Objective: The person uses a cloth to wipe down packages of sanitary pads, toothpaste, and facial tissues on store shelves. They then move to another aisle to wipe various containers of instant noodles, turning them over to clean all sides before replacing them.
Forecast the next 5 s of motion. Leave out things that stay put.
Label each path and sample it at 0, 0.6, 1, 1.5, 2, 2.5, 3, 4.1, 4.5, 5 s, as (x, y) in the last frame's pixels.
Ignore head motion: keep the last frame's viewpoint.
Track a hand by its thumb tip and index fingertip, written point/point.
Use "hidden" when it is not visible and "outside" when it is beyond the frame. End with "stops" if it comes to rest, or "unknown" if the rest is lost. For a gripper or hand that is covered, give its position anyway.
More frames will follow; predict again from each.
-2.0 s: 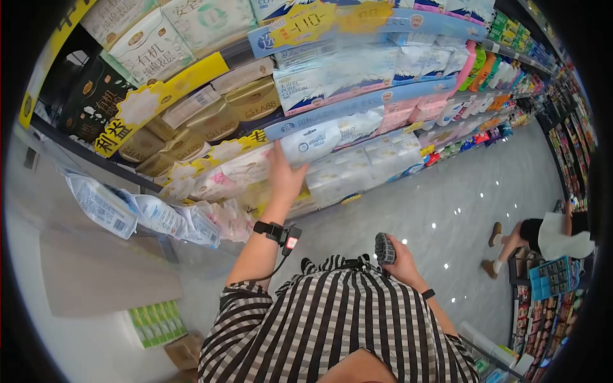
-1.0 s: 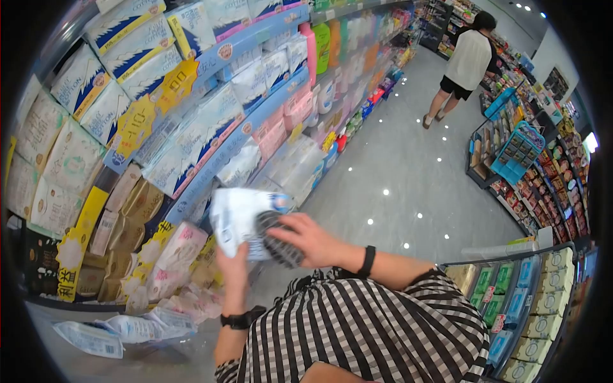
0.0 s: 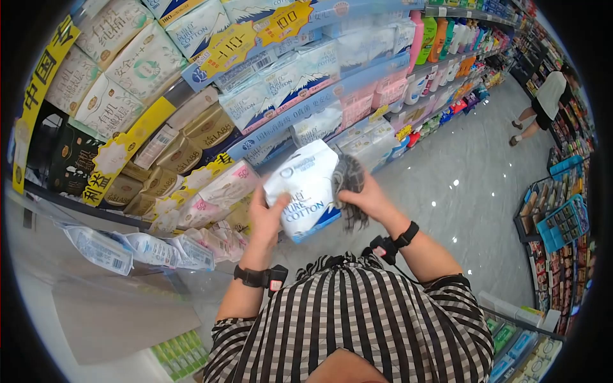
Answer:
dark gray checked cloth: (350, 187) (291, 213) (354, 174) (363, 170) (315, 230) (321, 159) (334, 247) (299, 184) (298, 174) (298, 173)
white and blue Pure Cotton pad pack: (305, 191) (332, 186) (308, 217) (289, 186) (280, 189) (301, 230) (277, 195) (269, 161) (269, 153) (271, 152)
left hand: (291, 194)/(281, 178) (314, 230)/(303, 203) (290, 233)/(285, 205) (263, 191)/(268, 180) (256, 196)/(272, 188) (276, 223)/(290, 217) (256, 205)/(250, 195) (261, 179)/(250, 166) (265, 177)/(242, 166) (275, 174)/(270, 166)
right hand: (339, 192)/(345, 162) (311, 226)/(284, 205) (353, 185)/(344, 174) (355, 181)/(353, 161) (330, 239)/(314, 228) (319, 186)/(318, 159) (333, 235)/(327, 236) (297, 183)/(302, 151) (296, 178)/(300, 144) (297, 182)/(299, 144)

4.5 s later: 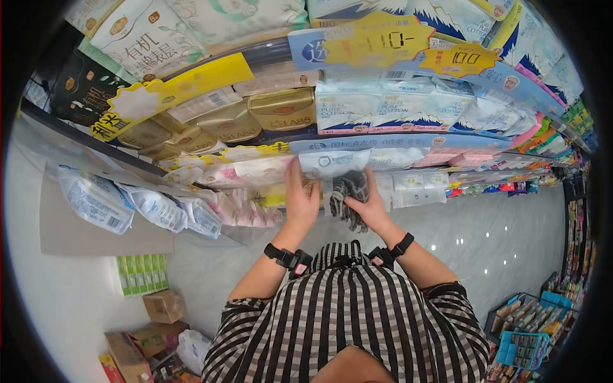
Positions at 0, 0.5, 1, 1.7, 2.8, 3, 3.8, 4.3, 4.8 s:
dark gray checked cloth: (350, 196) (351, 198) (332, 192) (326, 229) (318, 236) (316, 236) (316, 241) (319, 243) (340, 240)
left hand: (315, 183)/(297, 160) (325, 180)/(324, 169) (265, 199)/(265, 190) (226, 199)/(221, 190) (187, 192)/(182, 190) (183, 186)/(176, 182) (196, 192)/(183, 179) (204, 208)/(199, 202) (226, 211)/(226, 210)
right hand: (346, 200)/(367, 165) (344, 206)/(369, 168) (331, 197)/(340, 156) (325, 236)/(329, 208) (318, 243)/(323, 219) (319, 245)/(323, 223) (320, 252)/(322, 229) (322, 253)/(324, 230) (338, 250)/(346, 226)

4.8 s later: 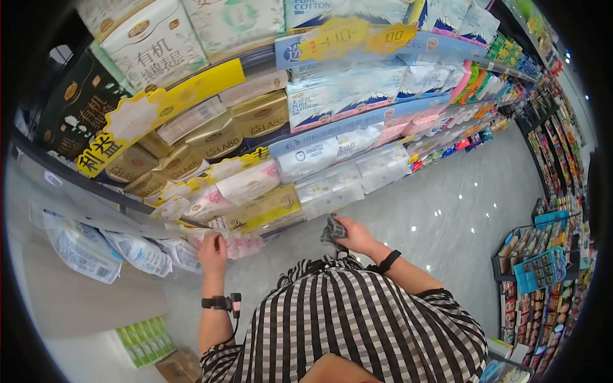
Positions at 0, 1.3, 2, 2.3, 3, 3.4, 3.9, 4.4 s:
dark gray checked cloth: (333, 231) (370, 197) (393, 195) (396, 208) (393, 207) (325, 250) (354, 253) (407, 231)
white and purple Pure Cotton pad pack: (357, 142) (365, 163) (378, 162) (387, 175) (333, 239) (332, 280) (368, 229) (390, 193)
left hand: (220, 237)/(219, 235) (346, 187)/(344, 159) (365, 172)/(369, 158) (372, 176)/(377, 164) (327, 251)/(322, 235) (324, 272)/(323, 253) (349, 250)/(347, 234) (382, 209)/(372, 195)
right hand: (335, 240)/(334, 217) (373, 200)/(370, 177) (390, 194)/(390, 178) (402, 181)/(394, 179) (382, 218)/(388, 201) (338, 271)/(325, 248) (366, 270)/(353, 255) (402, 248)/(413, 226)

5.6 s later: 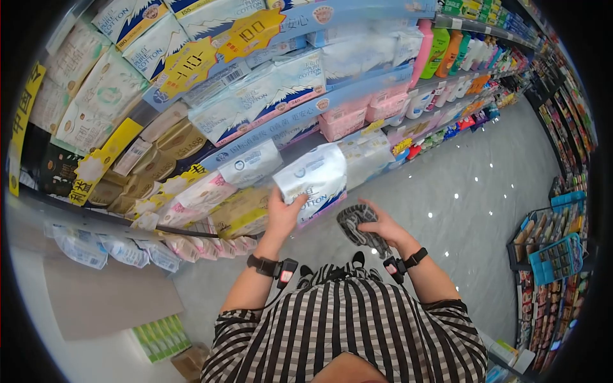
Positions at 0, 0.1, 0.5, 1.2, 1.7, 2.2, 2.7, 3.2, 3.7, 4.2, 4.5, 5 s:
dark gray checked cloth: (359, 226) (353, 211) (332, 171) (318, 162) (315, 154) (330, 186) (329, 238) (302, 243) (249, 193) (214, 222) (267, 248) (295, 240)
white and purple Pure Cotton pad pack: (313, 182) (324, 174) (317, 140) (306, 140) (304, 133) (301, 139) stops
white and pink pad pack: (205, 193) (205, 193) (205, 193) (205, 193) (205, 193) (205, 193) (205, 193) (211, 191) (204, 200) (235, 241) (249, 222) (302, 273)
left hand: (302, 194)/(292, 179) (313, 191)/(305, 173) (303, 164)/(293, 137) (296, 172)/(280, 152) (292, 150)/(286, 134) (250, 202)/(247, 192) (190, 213)/(174, 202) (208, 211)/(190, 194) (200, 219)/(187, 206) (220, 242)/(218, 229) (234, 234)/(234, 225) (276, 266)/(280, 253)
right hand: (359, 228)/(355, 214) (354, 209)/(356, 182) (328, 173)/(336, 140) (313, 166)/(332, 135) (312, 162)/(328, 125) (329, 193)/(331, 167) (328, 243)/(330, 223) (306, 250)/(301, 225) (256, 198)/(245, 158) (237, 238)/(209, 216) (289, 262)/(259, 257) (298, 253)/(283, 223)

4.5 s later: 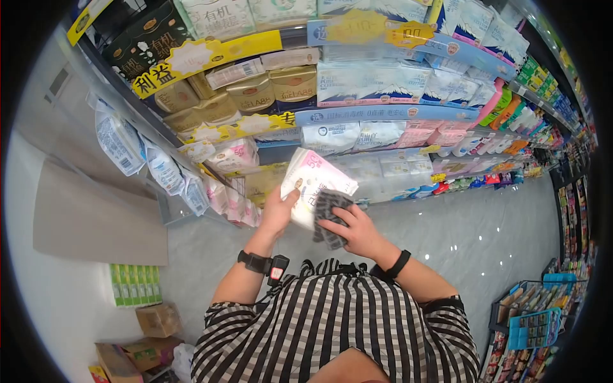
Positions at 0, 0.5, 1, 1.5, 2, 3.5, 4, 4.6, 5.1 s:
dark gray checked cloth: (331, 215) (371, 211) (363, 261) (366, 235) (359, 233) (387, 198) (391, 225) (359, 227) (277, 191)
white and pink pad pack: (315, 187) (350, 250) (351, 218) (277, 148) (281, 146) (273, 145) stops
left hand: (298, 193)/(299, 185) (330, 236)/(335, 226) (334, 236)/(325, 209) (260, 166)/(255, 146) (262, 159)/(251, 138) (350, 203)/(343, 191) (386, 227)/(388, 220) (246, 175)/(234, 159) (229, 160)/(226, 140)
right hand: (344, 236)/(325, 219) (370, 224)/(364, 193) (369, 232)/(358, 232) (367, 231)/(362, 228) (356, 231)/(355, 225) (390, 199)/(389, 189) (394, 222)/(387, 205) (356, 227)/(355, 216) (277, 199)/(283, 160)

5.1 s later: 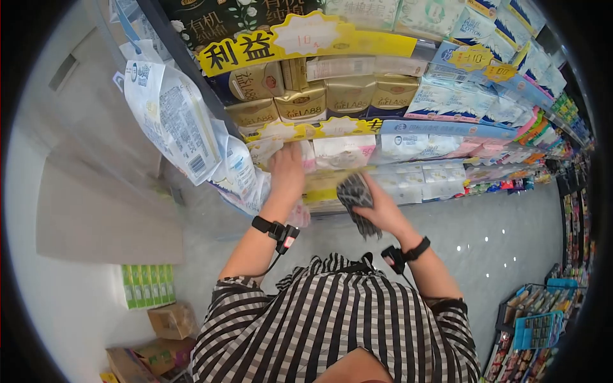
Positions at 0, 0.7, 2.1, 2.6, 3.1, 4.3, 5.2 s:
dark gray checked cloth: (357, 201) (341, 161) (384, 184) (403, 200) (376, 232) (371, 228) (376, 237)
white and pink pad pack: (295, 156) (290, 177) (349, 201) (349, 185) (344, 184) (325, 190) (348, 203)
left hand: (297, 163)/(295, 140) (299, 180)/(299, 172) (344, 195)/(341, 182) (341, 181)/(336, 173) (314, 172)/(322, 173) (337, 198)/(343, 185) (335, 218)/(331, 193)
right hand: (356, 209)/(364, 169) (347, 175)/(350, 137) (391, 202)/(394, 172) (406, 216)/(407, 193) (390, 240)/(376, 225) (369, 229)/(374, 190) (361, 223)/(361, 203)

